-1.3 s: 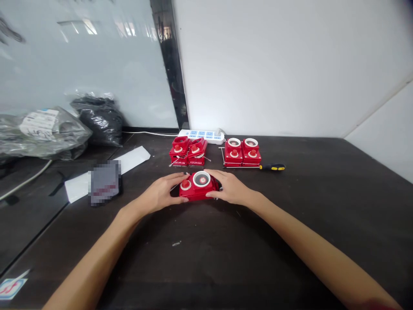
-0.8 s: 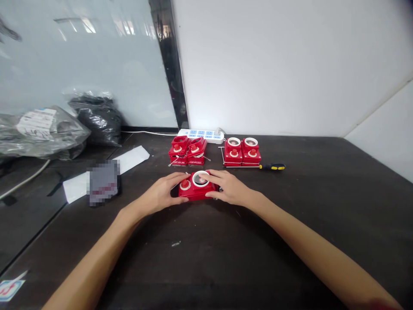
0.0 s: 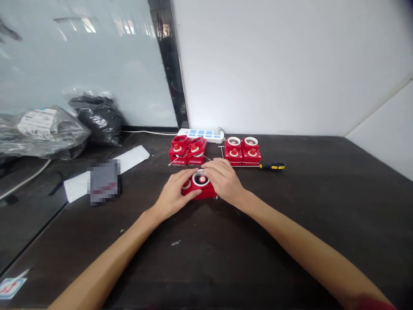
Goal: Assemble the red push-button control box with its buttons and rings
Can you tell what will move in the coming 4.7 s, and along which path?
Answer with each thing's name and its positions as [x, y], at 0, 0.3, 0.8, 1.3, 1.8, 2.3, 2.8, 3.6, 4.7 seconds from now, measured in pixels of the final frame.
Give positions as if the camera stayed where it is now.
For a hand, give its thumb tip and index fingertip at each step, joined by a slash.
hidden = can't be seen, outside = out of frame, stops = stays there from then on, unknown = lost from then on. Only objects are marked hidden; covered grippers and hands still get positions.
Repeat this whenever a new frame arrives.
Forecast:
red push-button control box: [199, 187] [194, 185] [195, 183] [198, 183] [201, 187] [189, 185] [193, 181] [189, 183] [191, 183]
clear round cover disc: [204, 171] [232, 181] hidden hidden hidden hidden hidden hidden hidden
black round insert with red button: [202, 179] [201, 179] [200, 178] [199, 177] [206, 180] [205, 182] [215, 167] [204, 180] [201, 179]
left hand: [201, 190]/[198, 171] [192, 180]/[186, 162] [188, 178]/[185, 159] [199, 188]/[197, 165] [201, 189]/[202, 170] [182, 176]/[174, 158] [186, 171]/[174, 151] [183, 175]/[174, 159] [186, 177]/[175, 159]
right hand: [207, 172]/[199, 174] [235, 173]/[236, 181] [212, 170]/[207, 166] [213, 166]/[211, 176] [204, 176]/[209, 172] [204, 188]/[200, 177] [220, 167]/[215, 169] [208, 182]/[202, 180] [206, 186]/[196, 180]

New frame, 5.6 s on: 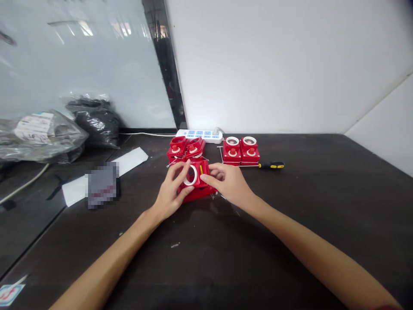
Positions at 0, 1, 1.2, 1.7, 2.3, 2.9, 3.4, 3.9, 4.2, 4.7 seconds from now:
red push-button control box: [196, 181] [198, 183] [197, 184] [195, 184] [193, 187] [194, 189] [193, 188] [195, 185] [198, 186] [198, 187]
left hand: [193, 187]/[191, 163] [202, 190]/[199, 168] [202, 190]/[199, 170] [202, 187]/[198, 167] [201, 194]/[201, 171] [203, 191]/[200, 170] [203, 190]/[199, 168] [187, 210]/[185, 168] [190, 200]/[190, 164] [196, 200]/[195, 171]
right hand: [201, 177]/[201, 173] [203, 189]/[199, 171] [202, 188]/[200, 172] [198, 186]/[202, 167] [202, 192]/[195, 173] [204, 190]/[199, 167] [203, 188]/[198, 165] [202, 187]/[201, 159] [202, 189]/[199, 163] [202, 191]/[202, 166]

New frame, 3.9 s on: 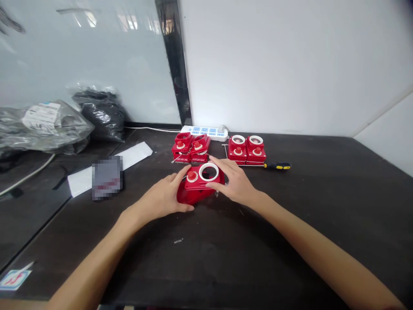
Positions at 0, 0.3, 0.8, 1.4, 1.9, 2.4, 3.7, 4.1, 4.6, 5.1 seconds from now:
black round insert with red button: hidden [209, 178] [211, 179] [211, 180] [211, 180] [212, 180] [219, 162] [212, 170] [211, 174] [206, 171]
left hand: [191, 207]/[190, 165] [194, 197]/[196, 160] [200, 197]/[200, 168] [204, 189]/[200, 162] [197, 187]/[189, 156] [197, 187]/[188, 159] [192, 186]/[191, 161] [200, 191]/[190, 169] [195, 187]/[185, 155] [191, 186]/[185, 158]
right hand: [207, 184]/[208, 156] [208, 186]/[206, 160] [207, 188]/[208, 163] [225, 166]/[220, 161] [220, 177]/[209, 174] [215, 177]/[210, 179] [225, 162]/[224, 158] [219, 170]/[214, 165] [216, 170]/[214, 167] [213, 173]/[212, 177]

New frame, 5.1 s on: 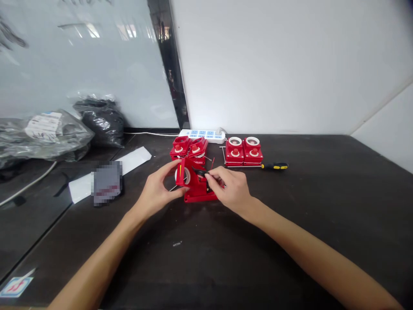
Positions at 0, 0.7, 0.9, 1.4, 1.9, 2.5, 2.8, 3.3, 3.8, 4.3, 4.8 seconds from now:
red push-button control box: [194, 183] [191, 177] [189, 178] [189, 179] [191, 179] [193, 184] [193, 183] [192, 181] [194, 181] [202, 182] [206, 181]
black round insert with red button: [202, 174] [191, 175] [188, 175] [190, 177] hidden hidden hidden [194, 180] [199, 177] [204, 175] [209, 173]
left hand: [188, 189]/[182, 161] [189, 189]/[179, 159] [188, 190]/[179, 160] [191, 195]/[182, 163] [191, 192]/[185, 162] [193, 197]/[189, 167] [194, 196]/[188, 166] [194, 195]/[183, 166] [195, 192]/[186, 166] [197, 185]/[196, 163] [209, 188]/[206, 165]
right hand: [209, 176]/[208, 180] [194, 177]/[192, 182] [190, 182]/[185, 181] [189, 183]/[185, 175] [192, 180]/[192, 189] [191, 186]/[195, 189] [194, 185]/[194, 189] [198, 181]/[197, 186] [195, 180]/[189, 185] [196, 176]/[197, 178] [215, 173]/[214, 167]

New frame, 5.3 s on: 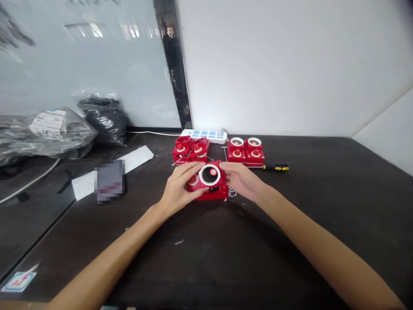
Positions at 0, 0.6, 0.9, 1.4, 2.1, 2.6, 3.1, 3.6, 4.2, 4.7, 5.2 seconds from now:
left hand: [206, 187]/[205, 166] [204, 191]/[204, 166] [203, 190]/[203, 165] [204, 188]/[208, 169] [210, 185]/[212, 170] [210, 188]/[211, 173] [210, 190]/[214, 178] [212, 192]/[210, 169] [211, 192]/[210, 166] [212, 193]/[210, 175] [211, 195]/[210, 176]
right hand: [217, 165]/[214, 167] [217, 169]/[213, 168] [222, 158]/[211, 168] [213, 177]/[209, 166] [216, 175]/[214, 166] [215, 188]/[208, 170] [216, 189]/[211, 172] [214, 179]/[209, 175] [211, 178]/[210, 180] [212, 178]/[212, 184] [212, 180]/[213, 186]

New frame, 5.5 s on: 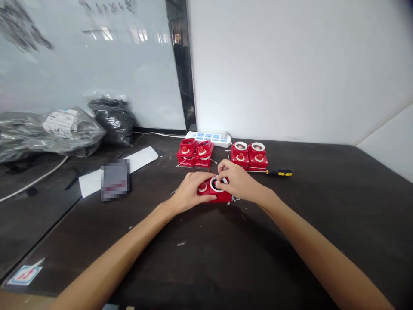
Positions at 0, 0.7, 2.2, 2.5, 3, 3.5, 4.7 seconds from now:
clear round cover disc: hidden hidden [239, 185] [240, 182] [221, 178] [219, 182] [219, 182]
right hand: [216, 183]/[217, 186] [223, 194]/[214, 179] [239, 195]/[237, 184] [242, 185]/[241, 180] [224, 175]/[225, 173] [216, 181]/[219, 176] [219, 181]/[222, 177]

